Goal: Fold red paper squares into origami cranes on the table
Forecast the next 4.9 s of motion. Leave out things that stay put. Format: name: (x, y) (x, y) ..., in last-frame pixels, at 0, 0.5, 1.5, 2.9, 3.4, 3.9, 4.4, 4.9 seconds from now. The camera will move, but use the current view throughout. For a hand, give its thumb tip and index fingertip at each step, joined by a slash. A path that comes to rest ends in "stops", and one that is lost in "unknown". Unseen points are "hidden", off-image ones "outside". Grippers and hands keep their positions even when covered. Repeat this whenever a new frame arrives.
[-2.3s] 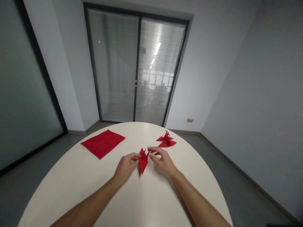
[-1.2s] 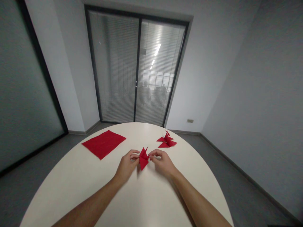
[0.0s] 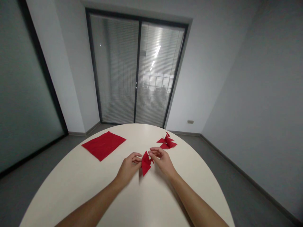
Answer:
red origami crane: (146, 163) (145, 161) (146, 160) (147, 160) (170, 148) (175, 153) stops
left hand: (145, 162)/(142, 157) (144, 160)/(141, 156) (145, 160)/(143, 159) (145, 161)/(139, 156) (140, 164)/(140, 157) (138, 165)/(139, 158) (138, 165)/(139, 158) (134, 160)/(136, 154)
right hand: (149, 154)/(150, 150) (152, 155)/(151, 150) (150, 161)/(152, 157) (149, 165)/(150, 153) (172, 151)/(174, 143) (178, 156)/(181, 152) (177, 157)/(182, 150) (180, 158)/(185, 147)

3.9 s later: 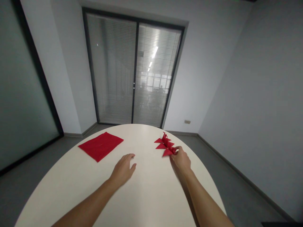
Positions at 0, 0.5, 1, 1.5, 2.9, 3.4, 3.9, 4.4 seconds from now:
red paper square: (101, 146) (101, 146) (101, 146) (108, 146) (137, 166) stops
left hand: (133, 163)/(135, 157) (133, 163)/(135, 157) (130, 158)/(131, 153) (124, 155)/(119, 150) (136, 166)/(135, 156) (133, 164)/(133, 155) stops
right hand: (173, 154)/(175, 150) (171, 155)/(177, 148) (174, 155)/(179, 145) (155, 153)/(153, 148) (136, 156)/(138, 150) (135, 166)/(139, 154) (141, 163)/(144, 153) (137, 171)/(137, 157)

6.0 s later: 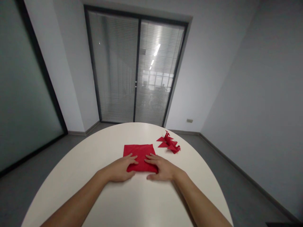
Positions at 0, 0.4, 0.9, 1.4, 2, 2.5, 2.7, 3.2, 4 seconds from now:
left hand: (134, 173)/(138, 164) (128, 174)/(135, 160) (132, 161)/(134, 161) (132, 153)/(132, 150) (138, 162)/(139, 150) (141, 168)/(143, 155) (142, 165)/(142, 155) (136, 161)/(132, 148) (143, 167)/(144, 156)
right hand: (148, 181)/(145, 159) (156, 166)/(149, 161) (155, 157)/(156, 163) (155, 155)/(156, 155) (154, 156)/(156, 145) (139, 164)/(139, 153) (142, 162)/(144, 153) (144, 164)/(148, 152) (142, 165)/(142, 153)

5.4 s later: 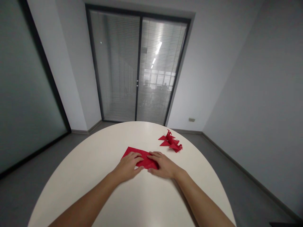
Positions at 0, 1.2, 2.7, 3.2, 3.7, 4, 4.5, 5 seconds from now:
left hand: (143, 166)/(145, 160) (142, 164)/(143, 161) (139, 161)/(144, 157) (140, 160)/(145, 157) (140, 160)/(145, 157) (142, 162)/(145, 158) (142, 166)/(147, 161) (142, 167)/(148, 162)
right hand: (149, 172)/(147, 156) (151, 173)/(148, 160) (153, 154)/(152, 152) (151, 155)/(148, 151) (143, 166)/(148, 152) (144, 167)/(145, 153) (146, 169)/(143, 155) (147, 170)/(143, 157)

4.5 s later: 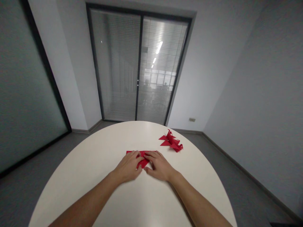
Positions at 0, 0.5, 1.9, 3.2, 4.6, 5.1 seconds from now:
red paper square: (142, 158) (141, 161) (142, 159) (145, 167) (141, 158) (141, 157)
left hand: (141, 166)/(146, 161) (141, 167)/(147, 162) (142, 157)/(144, 154) (141, 154)/(140, 159) (135, 160)/(139, 155) (139, 166)/(141, 159)
right hand: (145, 170)/(142, 155) (146, 170)/(142, 157) (146, 159)/(146, 160) (150, 152)/(148, 154) (146, 170)/(144, 157) (147, 168)/(145, 163)

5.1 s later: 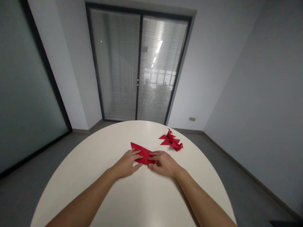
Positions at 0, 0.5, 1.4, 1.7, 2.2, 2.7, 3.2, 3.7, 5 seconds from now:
left hand: (141, 165)/(144, 158) (140, 161)/(143, 159) (142, 159)/(147, 156) (141, 160)/(147, 157) (146, 163)/(148, 158) (144, 160)/(146, 150) (144, 163)/(143, 153) (142, 163)/(144, 154) (145, 165)/(147, 159)
right hand: (149, 166)/(147, 161) (150, 160)/(151, 161) (148, 161)/(143, 153) (146, 164)/(148, 152) (148, 164)/(144, 153) (149, 166)/(144, 154) (154, 161)/(151, 151) (151, 165)/(144, 158) (154, 163)/(148, 161)

